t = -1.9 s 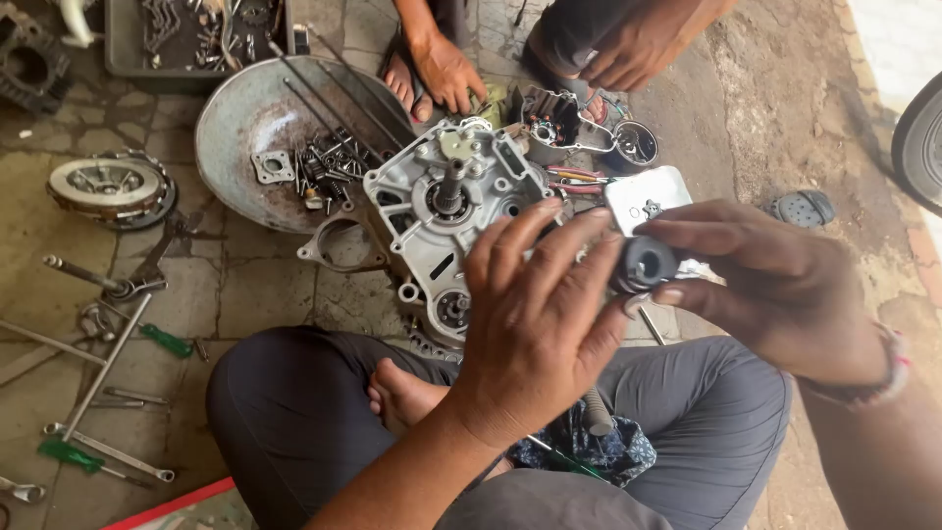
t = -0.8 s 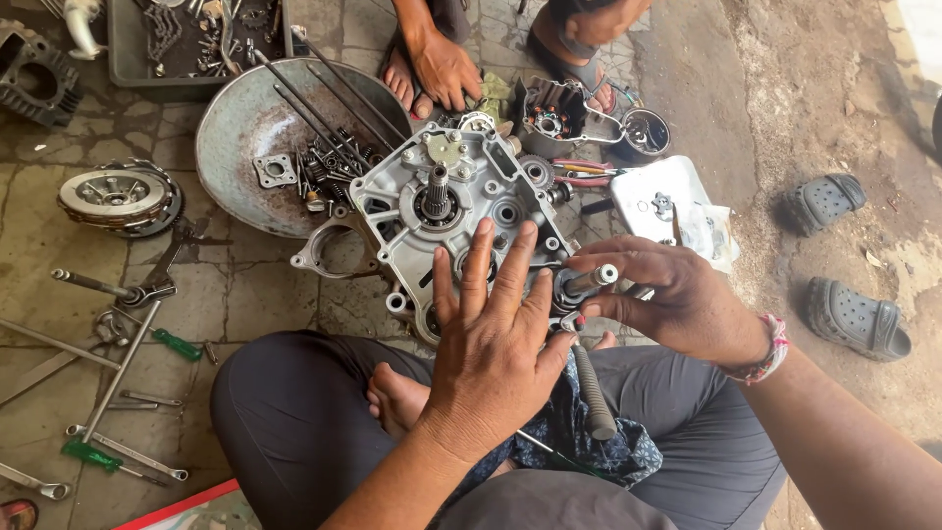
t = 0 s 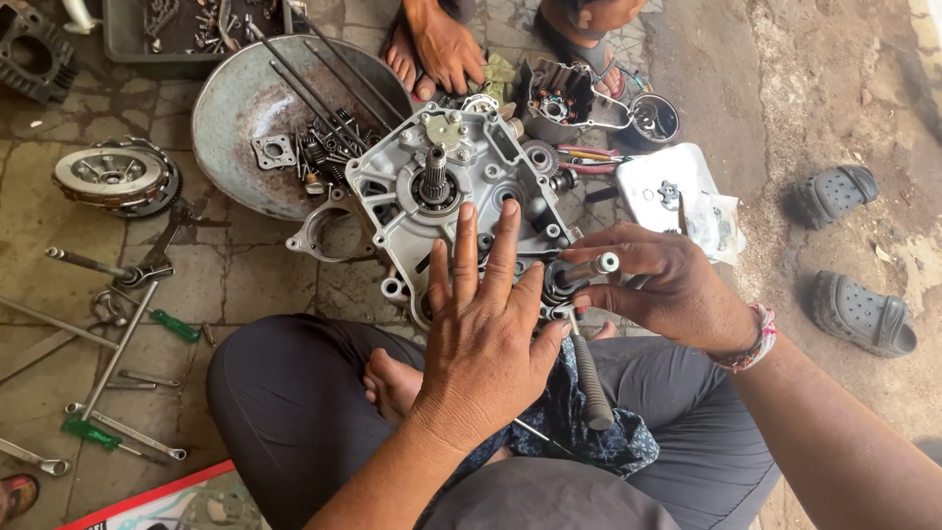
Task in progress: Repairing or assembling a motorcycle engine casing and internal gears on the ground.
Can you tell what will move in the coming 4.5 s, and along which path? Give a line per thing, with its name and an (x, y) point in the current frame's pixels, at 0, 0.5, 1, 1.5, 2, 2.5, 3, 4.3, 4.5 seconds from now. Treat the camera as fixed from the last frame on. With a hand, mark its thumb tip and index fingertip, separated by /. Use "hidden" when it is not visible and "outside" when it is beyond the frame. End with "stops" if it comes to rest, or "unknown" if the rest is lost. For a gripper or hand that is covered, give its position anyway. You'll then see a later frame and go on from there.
black coil spring with collar: (562, 280) (556, 280) (553, 273) (561, 266) (564, 272) (549, 280) (543, 277) stops
left hand: (566, 324)/(533, 272) (566, 324)/(526, 277) (565, 319)/(520, 284) (553, 309)/(512, 274) (555, 309)/(512, 260) (559, 315)/(517, 275) (557, 319)/(516, 254) (540, 290)/(528, 257) (543, 290)/(527, 259)
right hand: (582, 309)/(569, 272) (580, 304)/(566, 271) (569, 294)/(565, 273) (572, 297)/(564, 252) (593, 285)/(588, 251) (585, 290)/(579, 278) (584, 288)/(575, 275) (566, 289)/(568, 276) (569, 286)/(566, 271)

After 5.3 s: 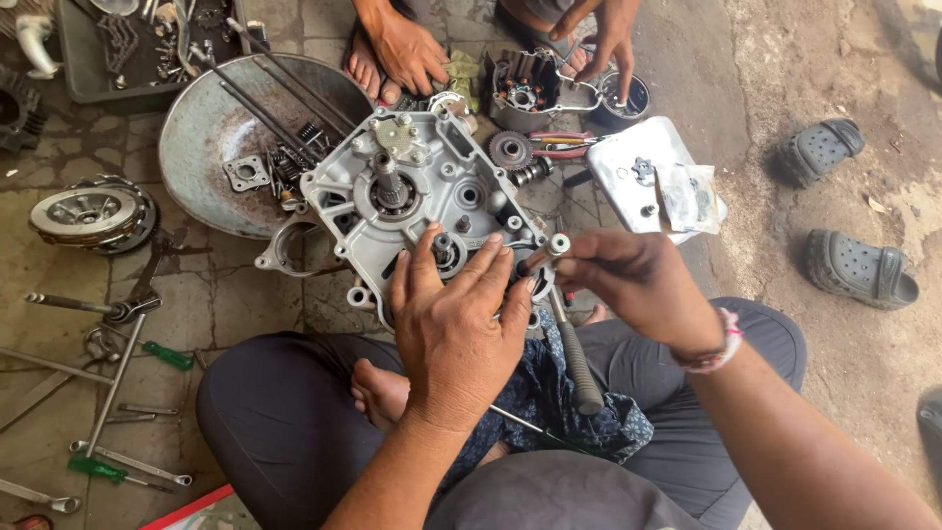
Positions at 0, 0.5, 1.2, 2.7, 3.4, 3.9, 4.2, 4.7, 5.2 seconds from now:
left hand: (528, 281)/(506, 253) (531, 283)/(504, 257) (525, 283)/(501, 256) (507, 265)/(387, 165) (511, 268)/(369, 171) stops
right hand: (567, 271)/(558, 263) (556, 272)/(555, 255) (556, 266)/(550, 246) (547, 253)/(532, 248) (556, 255)/(536, 231) (549, 266)/(529, 244) (554, 302)/(543, 248) (551, 301)/(541, 246) (545, 305)/(535, 240)

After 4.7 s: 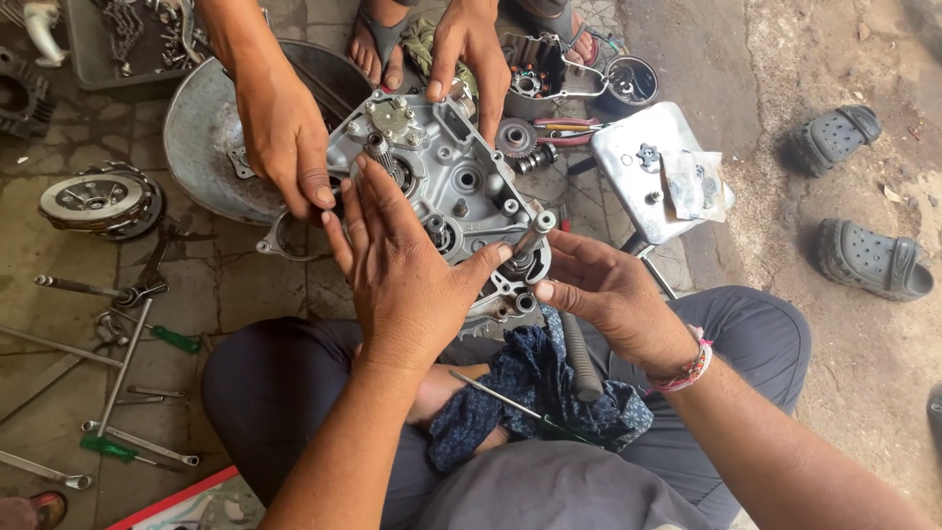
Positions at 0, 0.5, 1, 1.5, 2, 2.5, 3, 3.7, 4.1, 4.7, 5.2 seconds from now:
long green-handled screwdriver: (534, 414) (534, 414) (534, 414) (544, 418) (553, 425) (667, 117) (573, 188) (585, 183) (593, 180) (602, 191) (596, 169)
left hand: (504, 252)/(360, 160) (505, 255)/(364, 163) (490, 261)/(368, 165) (535, 423)/(535, 413) (563, 448)/(556, 421) (747, 189)/(695, 132) (601, 214)/(575, 186) (621, 212)/(599, 181) (619, 212)/(592, 193) (637, 215)/(627, 174) (634, 188)/(613, 163)
right hand: (545, 290)/(539, 235) (538, 294)/(533, 229) (597, 259)/(582, 229) (591, 452)/(578, 445) (611, 464)/(591, 429) (704, 29)/(725, 26) outside/(574, 124) (548, 176)/(482, 118) (498, 139)/(546, 128) (526, 131)/(554, 90) (525, 102)/(507, 58)

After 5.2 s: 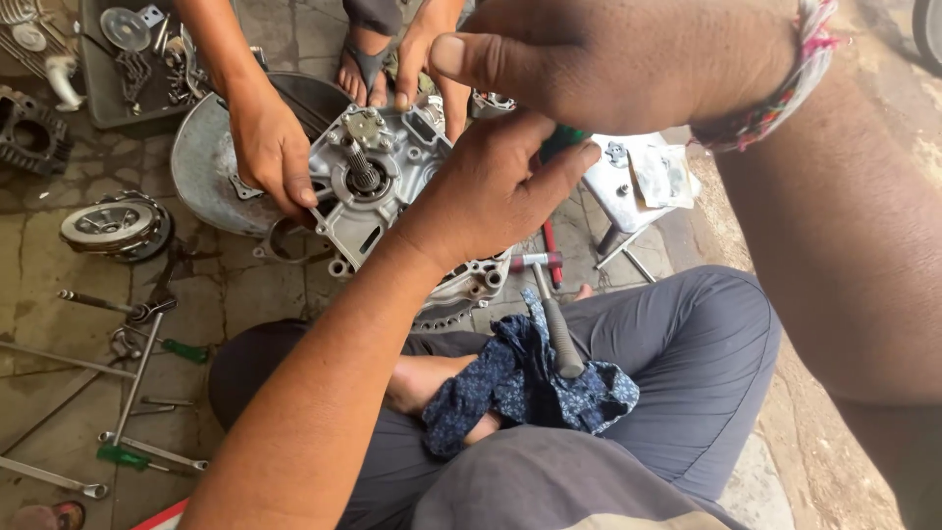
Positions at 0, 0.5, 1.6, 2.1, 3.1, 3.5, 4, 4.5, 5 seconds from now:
long green-handled screwdriver: (561, 143) (571, 131) (562, 118) (574, 133) (559, 128) (609, 140) (706, 202) (584, 158) (546, 162)
left hand: (594, 156)/(578, 139) (599, 152)/(581, 124) (579, 148)/(570, 125) (580, 163)/(571, 135) (571, 159)/(570, 127) (546, 193)/(549, 182) (500, 262)/(494, 208) (493, 261)/(483, 210) (491, 263)/(478, 213)
right hand: (483, 75)/(468, 45) (461, 67)/(410, 49) (568, 31)/(507, 29) (526, 35)/(499, 65) (555, 20)/(546, 77) (668, 13)/(633, 21) (844, 95)/(778, 134) outside/(669, 81) outside/(602, 110)

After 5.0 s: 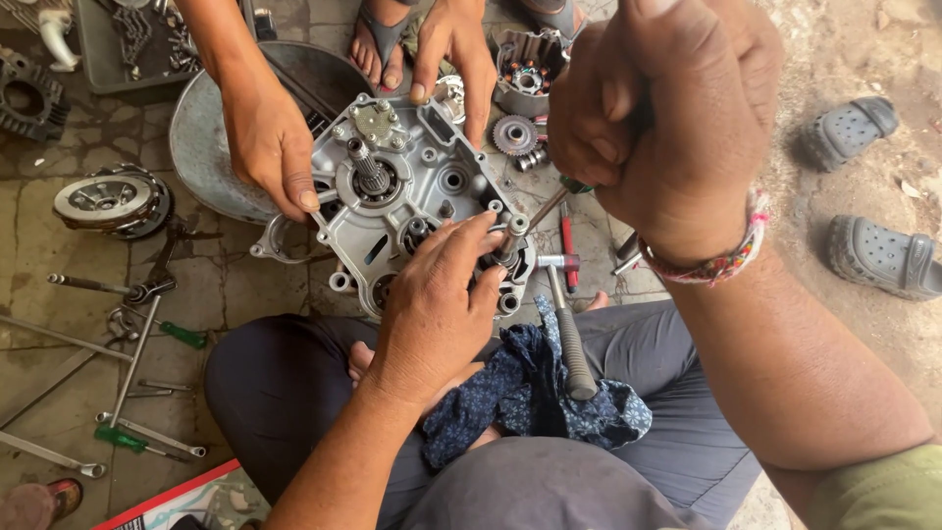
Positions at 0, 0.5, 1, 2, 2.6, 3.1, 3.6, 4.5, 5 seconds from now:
silver engine casing: (417, 206) (417, 206) (417, 206) (422, 215) (402, 222) (404, 215) (397, 212) stops
long green-handled screwdriver: (570, 187) (553, 189) (554, 191) (554, 194) (517, 242) (362, 273) (341, 230) (487, 204) (478, 153)
left hand: (498, 272)/(488, 217) (544, 299)/(502, 219) (530, 278)/(502, 222) (438, 286)/(349, 285) (386, 281)/(320, 236) (336, 196)/(383, 141) (259, 211)/(220, 157) (366, 273)/(293, 242) (372, 271)/(289, 240)
right hand: outside/(641, 129) (590, 5)/(584, 124) outside/(589, 117) outside/(625, 122) (637, 55)/(608, 174) (436, 123)/(465, 214) (387, 52)/(428, 148) (539, 203)/(508, 167) (514, 159)/(480, 140)

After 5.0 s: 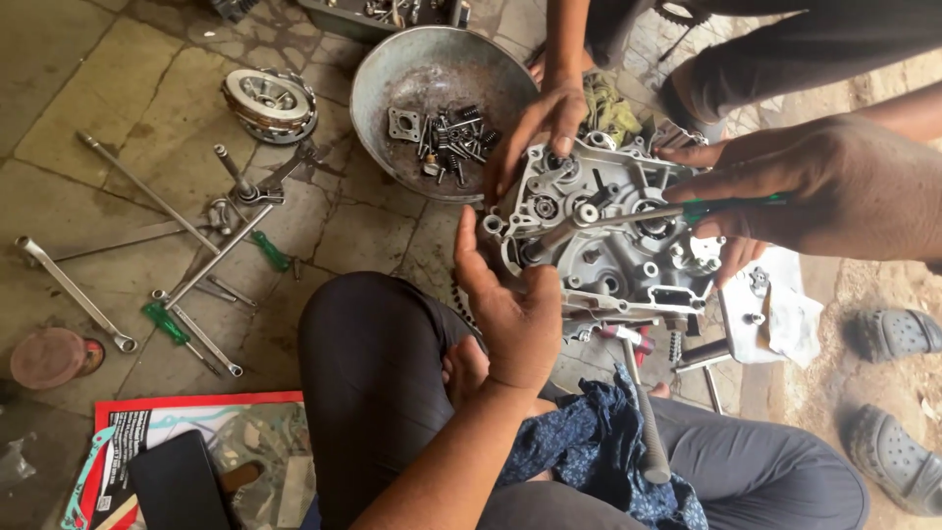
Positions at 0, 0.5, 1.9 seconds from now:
long green-handled screwdriver: (677, 211) (657, 233) (638, 324)
right hand: (718, 229)/(679, 200) (698, 250)/(664, 227) (663, 348)/(641, 298)

